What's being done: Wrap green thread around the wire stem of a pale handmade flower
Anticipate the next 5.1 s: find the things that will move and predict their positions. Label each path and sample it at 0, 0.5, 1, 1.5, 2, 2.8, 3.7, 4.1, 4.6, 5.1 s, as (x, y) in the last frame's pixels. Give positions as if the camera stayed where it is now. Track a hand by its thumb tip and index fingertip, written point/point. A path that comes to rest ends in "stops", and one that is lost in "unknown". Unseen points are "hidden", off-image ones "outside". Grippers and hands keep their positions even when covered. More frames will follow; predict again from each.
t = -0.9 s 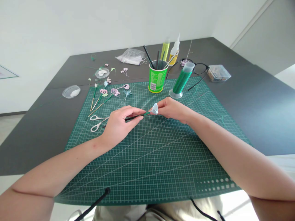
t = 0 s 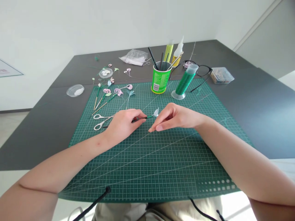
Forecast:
pale blue handmade flower on a dark stem: (146, 118) (146, 122) (149, 123) (149, 121) (146, 115) (142, 109) (147, 111) (148, 113) (150, 113) (141, 119)
thin green thread: (149, 128) (147, 112) (148, 111) (148, 112) (149, 112) (144, 108) (153, 104) (154, 103) (155, 101) (145, 112)
left hand: (145, 119)/(145, 121) (145, 123)/(147, 124) (147, 123)/(148, 125) (147, 122)/(147, 123) (147, 118)/(150, 115) (146, 113)/(141, 111) (148, 117)/(147, 118) (144, 117)/(146, 121) (145, 120)/(147, 124) (148, 112)/(148, 125)
right hand: (154, 131)/(150, 132) (149, 111)/(146, 110) (149, 108)/(146, 109) (150, 109)/(147, 111) (151, 112)/(150, 114) (147, 118)/(142, 118) (148, 104)/(158, 106) (148, 105)/(160, 105) (152, 102)/(161, 104) (143, 114)/(149, 115)

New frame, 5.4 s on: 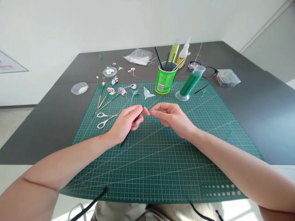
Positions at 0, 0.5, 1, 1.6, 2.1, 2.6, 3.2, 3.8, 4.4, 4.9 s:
pale blue handmade flower on a dark stem: (141, 109) (143, 119) (151, 129) (152, 129) (152, 129) (152, 129) (153, 128) (154, 129) (154, 131) (154, 133)
thin green thread: (149, 111) (152, 118) (152, 111) (153, 110) (154, 109) (154, 110) (154, 111) (154, 111) (152, 114) (150, 116)
left hand: (146, 105)/(146, 116) (149, 122)/(147, 125) (149, 130)/(150, 133) (152, 131)/(151, 132) (152, 131)/(151, 131) (153, 131)/(152, 132) (154, 130)/(152, 132) (155, 131)/(155, 131) (156, 136)/(152, 134) (156, 137)/(151, 138)
right hand: (150, 111)/(151, 116) (156, 116)/(153, 122) (154, 108)/(151, 109) (155, 105)/(153, 109) (155, 105)/(153, 109) (156, 105)/(154, 109) (155, 107)/(155, 112) (155, 106)/(154, 112) (153, 110)/(152, 114) (151, 113)/(149, 117)

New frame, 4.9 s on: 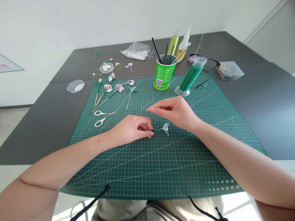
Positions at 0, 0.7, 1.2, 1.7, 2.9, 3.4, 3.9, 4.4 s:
pale blue handmade flower on a dark stem: (152, 130) (151, 126) (150, 122) (144, 107) (149, 125) stops
left hand: (154, 135)/(150, 135) (154, 129)/(148, 130) (151, 124)/(148, 125) (145, 109)/(143, 109) (150, 126)/(151, 127) (151, 127)/(150, 128) (150, 125)/(149, 126) (152, 127)/(149, 127)
right hand: (149, 109)/(147, 114) (151, 110)/(151, 115) (152, 113)/(152, 117) (151, 115)/(151, 118) (151, 110)/(149, 110) (151, 104)/(148, 106) stops

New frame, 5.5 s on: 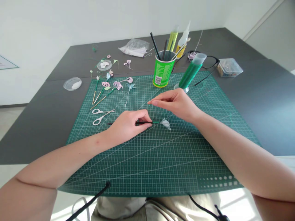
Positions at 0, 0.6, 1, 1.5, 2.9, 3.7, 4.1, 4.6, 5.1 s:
pale blue handmade flower on a dark stem: (149, 123) (149, 122) (149, 121) (146, 115) (144, 106) (140, 103) (138, 101) (147, 118) (150, 123)
thin green thread: (149, 107) (149, 108) (149, 110) (151, 112) (148, 108) (144, 102) (142, 103) (147, 112) (149, 104)
left hand: (150, 125)/(148, 126) (149, 124)/(148, 125) (148, 123)/(147, 125) (148, 116)/(145, 116) (147, 109)/(145, 108) (144, 105)/(140, 106) (141, 103)/(138, 103) (149, 120)/(150, 122) (151, 124)/(150, 127)
right hand: (150, 103)/(147, 105) (149, 103)/(148, 107) (148, 106)/(149, 108) (150, 115)/(153, 117) (151, 106)/(148, 111) (149, 108)/(139, 105) (147, 112)/(141, 107) (150, 110)/(147, 114) (151, 99)/(148, 103)

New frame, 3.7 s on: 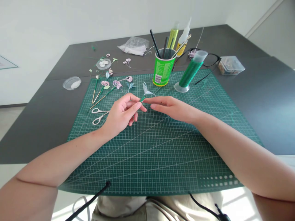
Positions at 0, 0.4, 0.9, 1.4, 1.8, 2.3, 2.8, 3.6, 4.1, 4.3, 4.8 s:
pale blue handmade flower on a dark stem: (140, 102) (137, 100) (147, 117) (149, 123) (150, 123) (150, 124) (150, 123) (149, 120) (150, 122) (150, 122) (149, 119)
thin green thread: (144, 101) (141, 102) (146, 111) (149, 103) (148, 101) (149, 103) (150, 102) (151, 100) (150, 106) (150, 106) (151, 111)
left hand: (143, 104)/(139, 105) (140, 102)/(137, 102) (148, 119)/(150, 121) (150, 124)/(150, 126) (150, 122)/(151, 127) (150, 121)/(149, 132) (152, 125)/(152, 126) (151, 123)/(149, 124) (150, 124)/(149, 125) (151, 123)/(149, 124) (151, 121)/(149, 122)
right hand: (148, 107)/(138, 104) (147, 111)/(141, 106) (149, 109)/(146, 113) (150, 98)/(148, 102) (151, 97)/(148, 99) (152, 99)/(148, 101) (151, 97)/(150, 102) (153, 95)/(151, 100) (150, 100)/(151, 105) (150, 103)/(151, 107) (150, 108)/(151, 111)

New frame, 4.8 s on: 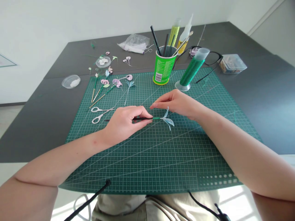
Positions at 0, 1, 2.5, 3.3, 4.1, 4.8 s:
pale blue handmade flower on a dark stem: (149, 118) (146, 115) (150, 121) (143, 106) (141, 104) (140, 102)
thin green thread: (151, 110) (153, 123) (150, 107) (168, 102) (148, 110) (146, 107)
left hand: (151, 120)/(149, 121) (148, 118)/(148, 120) (150, 122)/(149, 123) (148, 108)/(143, 108) (146, 105)/(141, 105) (144, 104)/(140, 103)
right hand: (150, 107)/(151, 110) (160, 124)/(156, 126) (151, 102)/(149, 105) (163, 87)/(163, 87) (147, 112)/(139, 107) (150, 105)/(146, 110)

